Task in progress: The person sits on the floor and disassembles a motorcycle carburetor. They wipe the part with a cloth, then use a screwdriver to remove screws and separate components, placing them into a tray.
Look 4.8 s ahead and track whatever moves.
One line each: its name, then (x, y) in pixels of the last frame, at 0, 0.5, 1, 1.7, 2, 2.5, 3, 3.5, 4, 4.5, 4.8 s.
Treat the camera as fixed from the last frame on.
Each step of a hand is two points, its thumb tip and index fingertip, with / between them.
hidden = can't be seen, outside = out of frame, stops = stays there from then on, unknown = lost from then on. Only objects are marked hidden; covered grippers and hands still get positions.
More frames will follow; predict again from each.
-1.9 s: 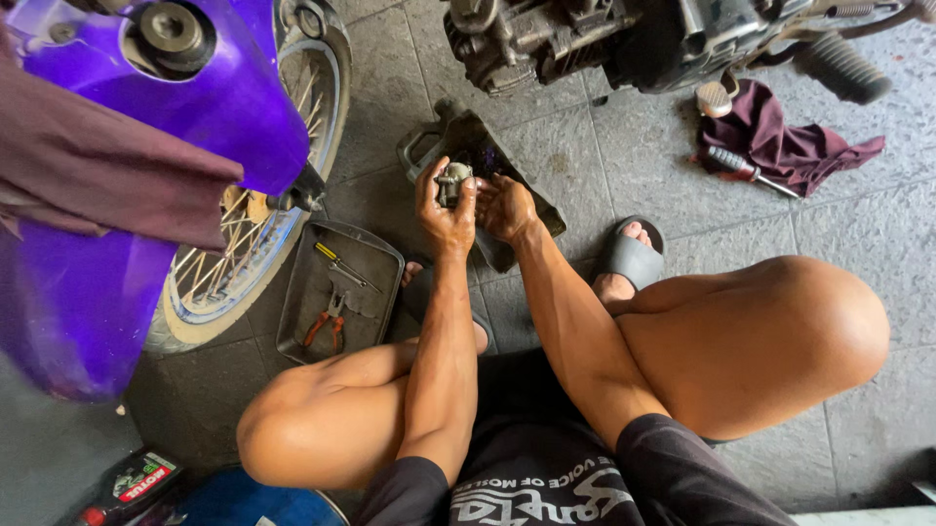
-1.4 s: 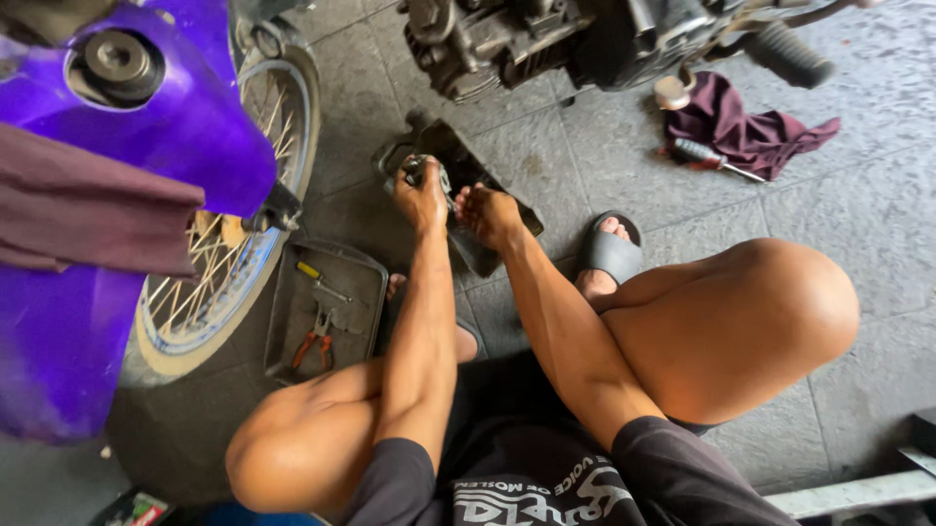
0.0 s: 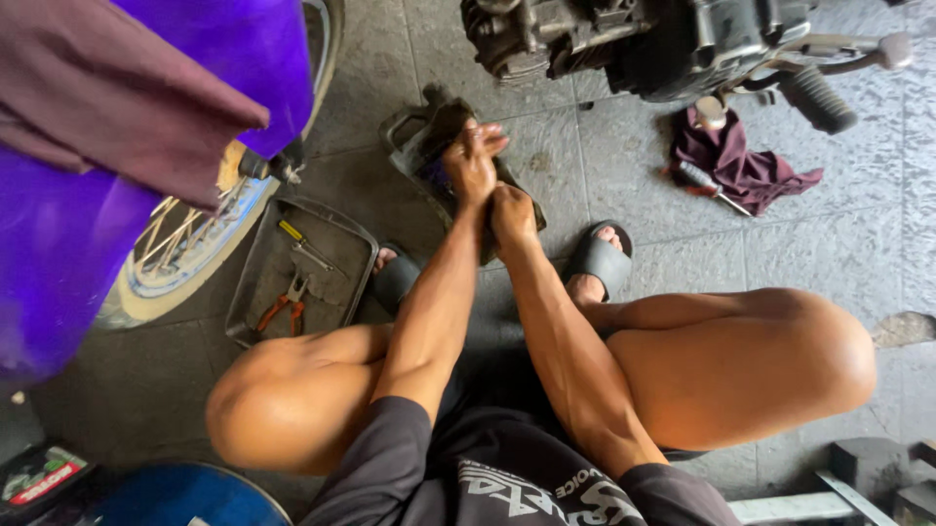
large maroon cloth: (117, 95) (117, 95) (117, 95) (117, 95) (117, 95) (117, 95) (117, 95) (117, 95) outside outside outside
left hand: (469, 108)/(496, 112) (468, 131)/(492, 133) (457, 123)/(516, 123) (470, 130)/(479, 139) (461, 162)/(463, 155) (435, 171)/(447, 158) (434, 173)/(447, 172) (467, 170)/(479, 170) (457, 169)/(467, 166) (473, 168)/(480, 176) (466, 182)/(474, 179)
right hand: (493, 168)/(473, 172) (466, 120)/(476, 115) (463, 141)/(468, 106) (510, 132)/(497, 134) (511, 173)/(500, 171) (481, 171)/(473, 178) (505, 192)/(499, 192) (450, 75)/(456, 68) outside outside outside

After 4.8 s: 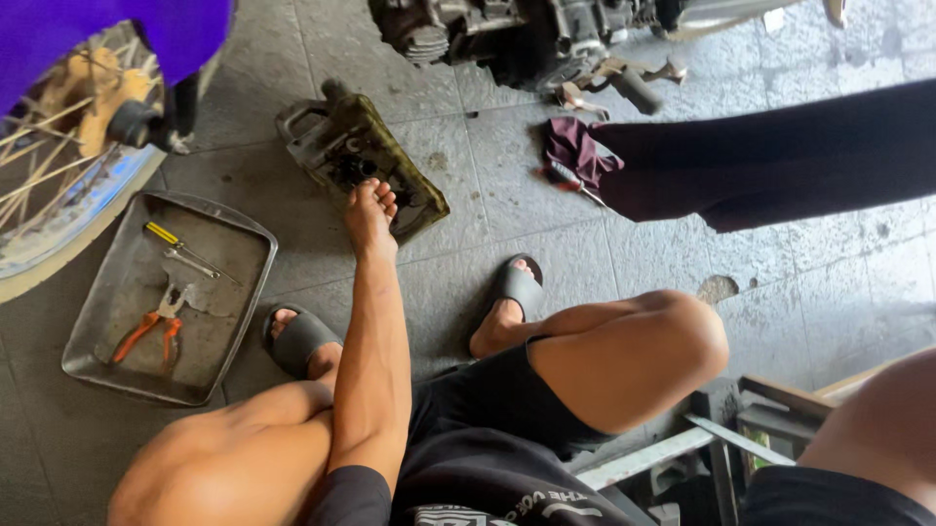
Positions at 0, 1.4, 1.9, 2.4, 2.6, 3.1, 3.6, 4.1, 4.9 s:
large maroon cloth: (790, 158) (783, 246) (858, 463) (858, 463) (858, 463) hidden hidden hidden hidden
small maroon rag: (576, 150) (576, 150) (576, 150) (576, 150) (576, 150) (596, 160) (758, 171) (627, 131) (473, 154)
left hand: (368, 178)/(375, 176) (361, 150)/(369, 153) (421, 144)/(429, 151) (412, 160)/(417, 162) (389, 174)/(394, 176) (347, 191)/(349, 188) (430, 165)/(438, 171) (528, 129)/(541, 126) (459, 161)/(492, 172)
right hand: (854, 95)/(853, 83) outside outside (869, 378)/(875, 370) (646, 214)/(648, 213) (627, 173)/(630, 178) (861, 135)/(850, 140) (798, 82)/(801, 89) (479, 134)/(463, 138)

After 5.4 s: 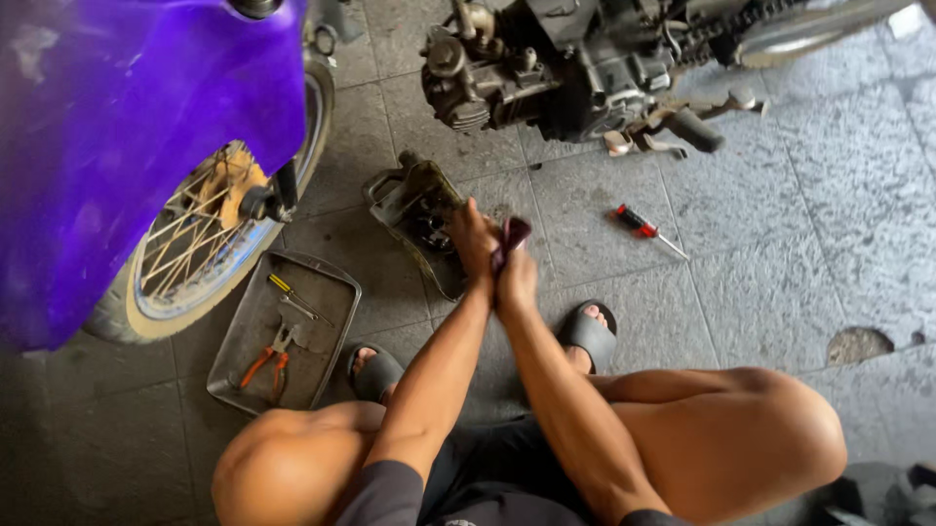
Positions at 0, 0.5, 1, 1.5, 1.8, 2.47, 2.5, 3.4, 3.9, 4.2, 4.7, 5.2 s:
small maroon rag: (510, 238) (515, 283) (490, 211) (497, 280) (509, 267) (508, 284) (517, 283) (493, 259) (526, 216) (491, 214) (433, 209) (254, 190)
left hand: (485, 212)/(471, 195) (532, 289)/(513, 250) (472, 200)/(485, 199) (475, 206)/(513, 187) (502, 196)/(489, 170) (501, 221)/(536, 215) (513, 225)/(547, 219) (520, 234)/(508, 216) (523, 193)/(517, 194) (496, 208)/(537, 205) (420, 198)/(432, 198) (277, 198)/(251, 197)
right hand: (520, 226)/(496, 244) (458, 266)/(457, 255) (508, 218)/(476, 212) (538, 227)/(508, 214) (535, 238)/(508, 232) (583, 189)/(540, 166) (589, 184)/(552, 160) (500, 221)/(500, 213) (564, 208)/(518, 202) (581, 195)/(531, 182) (475, 254)/(487, 212) (473, 245)/(474, 235)

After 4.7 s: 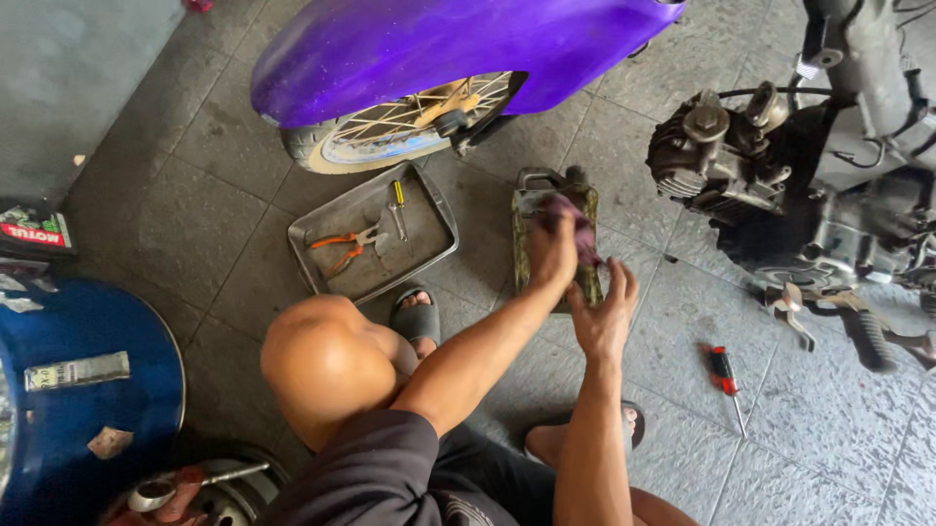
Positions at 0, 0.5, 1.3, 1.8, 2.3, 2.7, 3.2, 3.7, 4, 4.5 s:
metal carburetor: (551, 246) (551, 246) (551, 246) hidden hidden hidden (567, 254) (575, 257) stops
small maroon rag: (570, 229) (456, 111) (429, 102) (443, 109) stops
red and black screwdriver: (728, 386) (728, 386) (727, 390) (695, 355) (656, 347) (650, 342) (652, 346) (579, 343) (581, 334) (580, 328)
left hand: (568, 213)/(573, 220) (465, 130)/(450, 115) (444, 108)/(426, 70) (561, 215)/(555, 205) (576, 256)/(582, 244) (590, 257)/(572, 217) (583, 230)/(579, 228) (575, 220)/(588, 229) stops
right hand: (574, 291)/(611, 266) (577, 282)/(581, 274) (745, 344)/(746, 373) (684, 339)/(703, 343) (649, 344)/(668, 347) (642, 343)/(661, 342) (645, 364)/(664, 352) (576, 360)/(589, 346) (580, 350)/(591, 340) (581, 345)/(591, 335)

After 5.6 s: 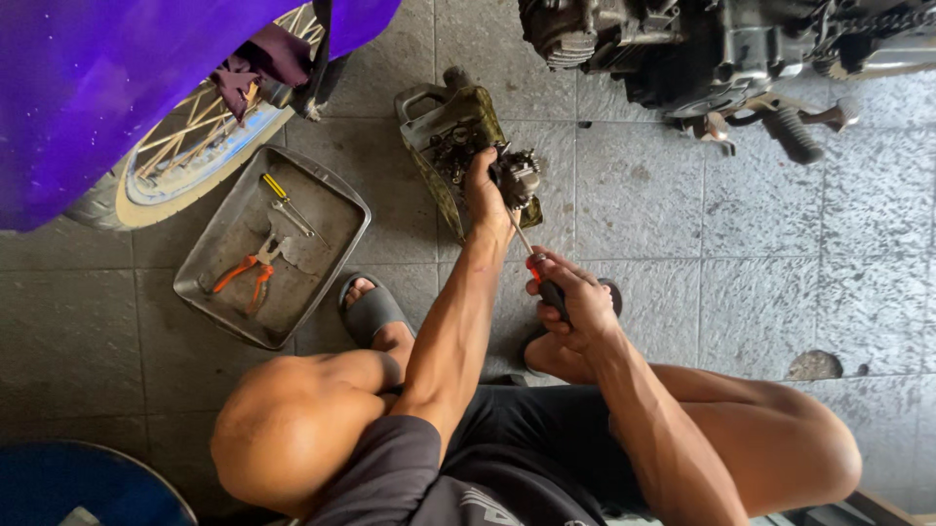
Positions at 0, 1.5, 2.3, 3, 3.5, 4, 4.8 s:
metal carburetor: (516, 175) (507, 177) (519, 171) (509, 176) (501, 179) (507, 158) (483, 174)
red and black screwdriver: (535, 263) (572, 222) (584, 209) (572, 210) (562, 216) (565, 193) (550, 205)
left hand: (489, 145)/(497, 144) (467, 149)/(479, 142) (473, 148)/(484, 150) (469, 154)/(479, 149) (467, 154)/(482, 148) (467, 137)/(479, 130) (452, 166)/(464, 153)
right hand: (549, 266)/(532, 252) (618, 232)/(616, 219) (622, 217)/(634, 191) (610, 224)/(625, 193) (597, 222)/(606, 205) (595, 194)/(619, 182) (586, 218)/(597, 192)

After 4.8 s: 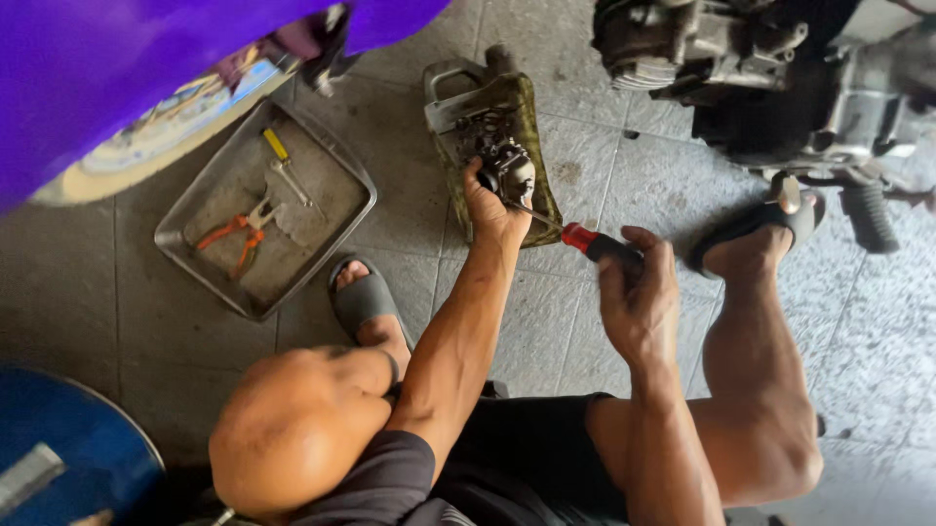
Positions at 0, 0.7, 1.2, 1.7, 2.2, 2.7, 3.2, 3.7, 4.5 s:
metal carburetor: (507, 169) (516, 166) (564, 181) (554, 190) (531, 173) (531, 173) (532, 174) (543, 168) (547, 177)
red and black screwdriver: (575, 235) (606, 244) (612, 185) (592, 212) (562, 276) (565, 280) (568, 282) (576, 279) (607, 278)
left hand: (476, 155)/(492, 142) (482, 144)/(505, 135) (543, 156)/(567, 141) (541, 147)/(554, 142) (505, 130)/(522, 122) (510, 134)/(520, 114) (506, 131)/(522, 112) (513, 133)/(535, 107) (534, 131)/(548, 131)
right hand: (612, 259)/(631, 232) (606, 262)/(604, 250) (564, 220)/(593, 216) (565, 243)/(601, 228) (561, 301)/(577, 281) (565, 308)/(582, 286) (567, 309)/(584, 287) (576, 307)/(588, 286) (609, 308)/(615, 286)

